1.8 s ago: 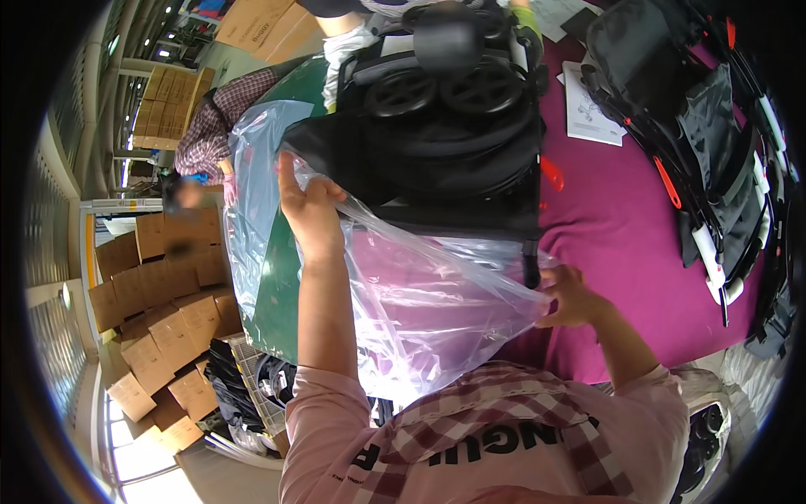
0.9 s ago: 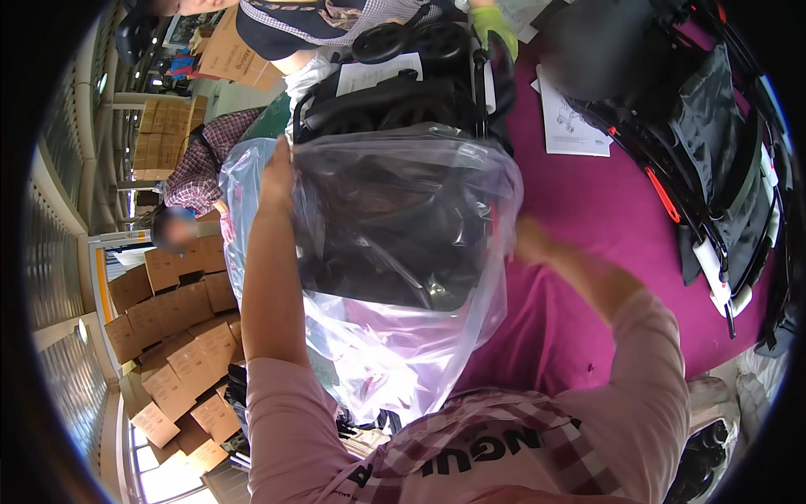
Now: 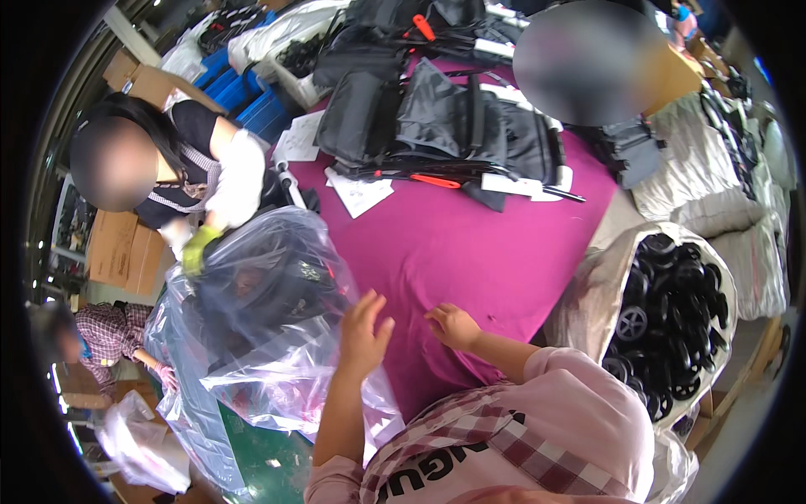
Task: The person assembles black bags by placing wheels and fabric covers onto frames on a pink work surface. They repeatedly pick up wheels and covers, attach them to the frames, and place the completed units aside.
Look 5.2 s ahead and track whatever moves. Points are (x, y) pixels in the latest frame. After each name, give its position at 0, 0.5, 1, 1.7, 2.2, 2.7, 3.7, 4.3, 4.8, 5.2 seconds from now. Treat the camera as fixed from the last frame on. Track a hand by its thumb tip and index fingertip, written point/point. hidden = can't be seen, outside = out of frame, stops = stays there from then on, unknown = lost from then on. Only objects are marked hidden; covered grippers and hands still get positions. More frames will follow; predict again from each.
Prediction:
folded black stroller frame with white joints: (435, 132) (435, 132) (448, 132) (446, 179) (432, 231) (430, 251) (448, 235) (387, 267) (392, 249) (376, 303)
left hand: (391, 323)/(381, 300) (423, 387)/(411, 370) (431, 373)/(420, 367) (435, 325)/(434, 327) (415, 342)/(426, 343) (409, 353)/(402, 355) (424, 367)/(421, 372) (331, 378)/(323, 371) (376, 409)/(375, 405) (387, 395)/(383, 392)
right hand: (434, 328)/(430, 318) (494, 346)/(495, 335) (567, 208)/(574, 186) (498, 320)/(500, 314) (530, 222)/(540, 212) (523, 265)/(522, 267) (557, 234)/(544, 238) (420, 430)/(413, 425) (515, 299)/(534, 281) (461, 404)/(462, 392)

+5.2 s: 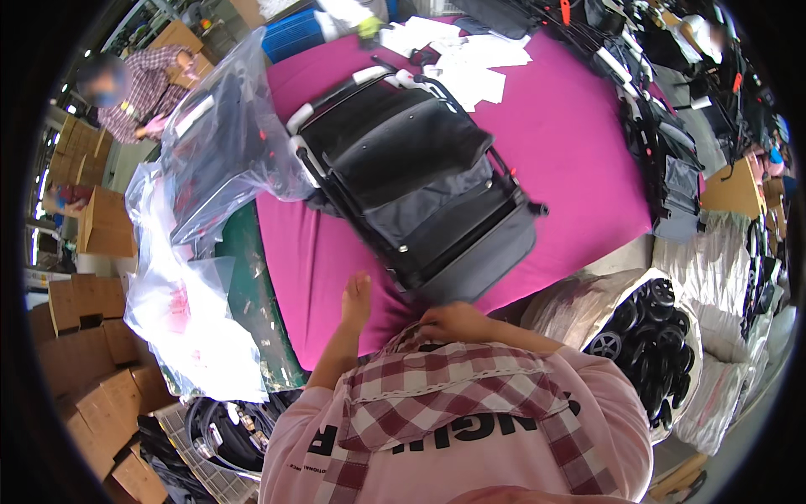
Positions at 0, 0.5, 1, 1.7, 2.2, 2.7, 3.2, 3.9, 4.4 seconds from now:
folded black stroller frame with white joints: (413, 183) (399, 194) (395, 203) (385, 211) (382, 206) (386, 180) (366, 169) stops
black fabric canopy: hidden hidden hidden hidden hidden hidden (254, 431) (261, 418) (275, 410)
left hand: (366, 281)/(363, 278) (379, 302)/(384, 300) (352, 324)/(382, 324) (361, 324)/(366, 334) (377, 330)/(369, 310) (367, 300)/(347, 282) (281, 380)/(275, 379) (279, 406)/(273, 411) (295, 381)/(289, 388)
right hand: (436, 319)/(441, 310) (493, 220)/(512, 205) (498, 271)/(498, 275) (498, 259)/(490, 268) (507, 274)/(491, 251) (508, 232)/(495, 211) (324, 329)/(299, 317) (322, 327)/(284, 308) (323, 331)/(284, 311)

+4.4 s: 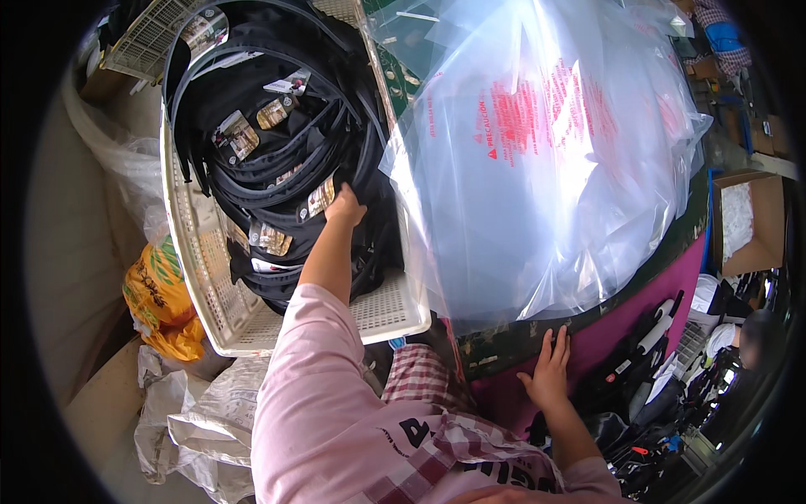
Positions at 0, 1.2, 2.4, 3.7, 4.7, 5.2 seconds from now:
black fabric canopy: (315, 183) outside (636, 461) (617, 494) (605, 440) (600, 415)
left hand: (367, 210)/(348, 191) outside (625, 390)/(631, 367) (609, 475)/(644, 452) (597, 394)/(619, 370) (589, 370)/(619, 353)
right hand: (521, 376)/(551, 331) (592, 451)/(565, 446) (610, 467)/(632, 456) (582, 495)/(589, 481) (588, 458)/(600, 448) (582, 433)/(595, 430)

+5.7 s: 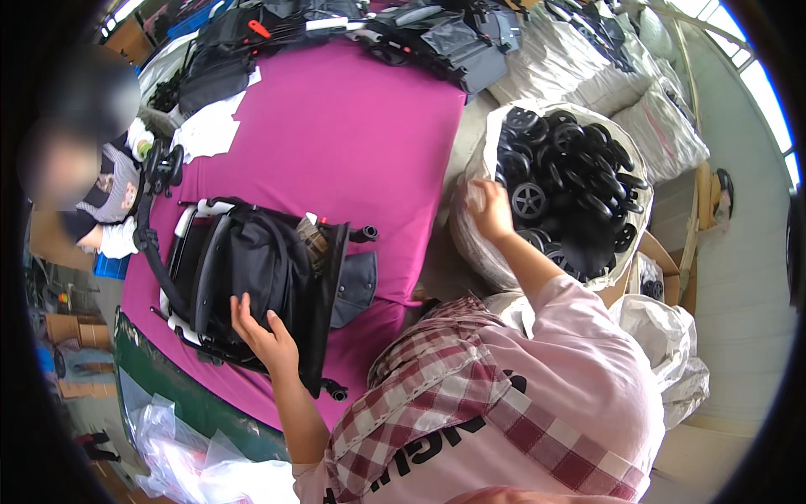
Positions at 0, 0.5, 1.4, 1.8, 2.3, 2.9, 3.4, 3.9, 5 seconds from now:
black double wheel assembly: hidden hidden (496, 182) (503, 184) (386, 308) (164, 371) (171, 311) (187, 273) (171, 281)
black double wheel assembly: hidden hidden (510, 170) (528, 171) (367, 248) (187, 217) (217, 249) (239, 216) (197, 233)
left hand: (268, 314)/(247, 297) (362, 277)/(350, 257) (394, 272)/(382, 257) (389, 289)/(375, 272) (371, 329)/(316, 310) (185, 375)/(181, 377) (197, 325)/(195, 321) (203, 295)/(189, 292) (197, 313)/(179, 317)
right hand: (469, 204)/(471, 184) (528, 193)/(538, 176) (505, 214)/(508, 192) (522, 216)/(519, 190) (444, 274)/(414, 266) (199, 184)/(197, 190) (222, 233)/(210, 212) (246, 202)/(245, 193) (201, 284)/(185, 270)

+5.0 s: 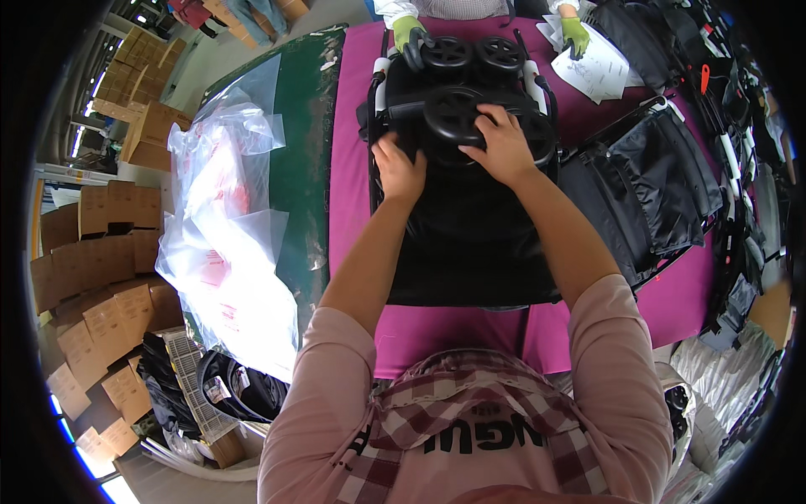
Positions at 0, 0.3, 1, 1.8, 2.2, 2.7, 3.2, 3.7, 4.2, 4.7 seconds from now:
folded black stroller frame with white joints: (463, 195) (463, 195) (463, 195) (463, 195) (463, 195) (465, 180) (458, 180) (440, 180) stops
black double wheel assembly: (456, 117) (464, 122) (471, 132) (448, 138) stops
clear plastic bag with red print: hidden hidden hidden (233, 283) (233, 283) (233, 283) (233, 283) (233, 283) (240, 301) (220, 331)
left hand: (425, 154)/(408, 132) (446, 174)/(435, 168) (438, 203)/(422, 192) (460, 188)/(468, 151) (440, 212)/(431, 174) (401, 281)/(401, 264) (407, 270)/(383, 241) (304, 318)/(280, 309) (286, 301)/(283, 302) (219, 287)/(224, 291)
right hand: (466, 152)/(472, 124) (481, 146)/(490, 133) (492, 136)/(505, 131) (503, 171)/(511, 128) (533, 187)/(546, 157) (547, 285)/(550, 262) (535, 264)/(543, 244) (524, 320)/(534, 308) (439, 331)/(442, 324) (416, 343)/(419, 330)

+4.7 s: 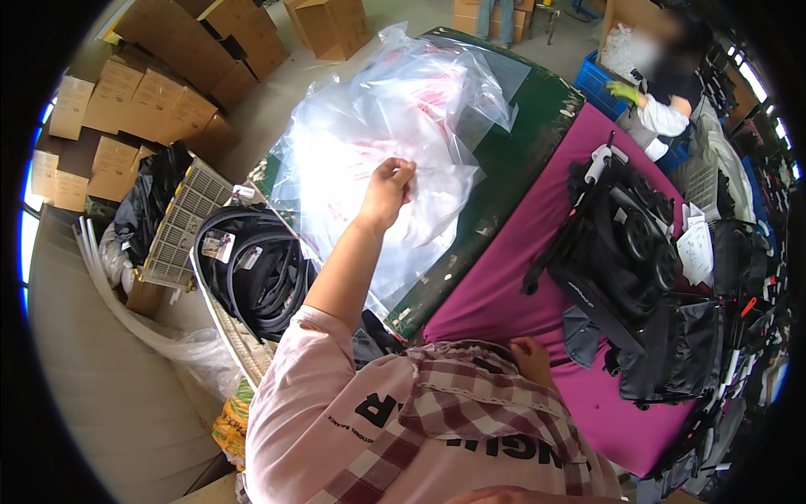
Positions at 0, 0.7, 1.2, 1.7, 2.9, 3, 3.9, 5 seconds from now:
clear plastic bag with red print: (384, 202) (431, 240) (442, 250) (443, 264) (412, 128) (371, 130) (413, 195) (395, 188)
left hand: (412, 169)/(410, 176) (476, 313)/(473, 296) (390, 211)/(371, 196) (326, 236)/(325, 224) (248, 122)/(224, 92) (157, 173)/(118, 151) (290, 416)/(280, 426) (255, 342)/(268, 335)
right hand: (509, 349)/(512, 340) (490, 304)/(491, 309) (537, 321)/(540, 335) (588, 321)/(595, 327) (670, 37)/(653, 31) (674, 31)/(672, 36) (519, 198)/(553, 213) (358, 217)/(350, 216)

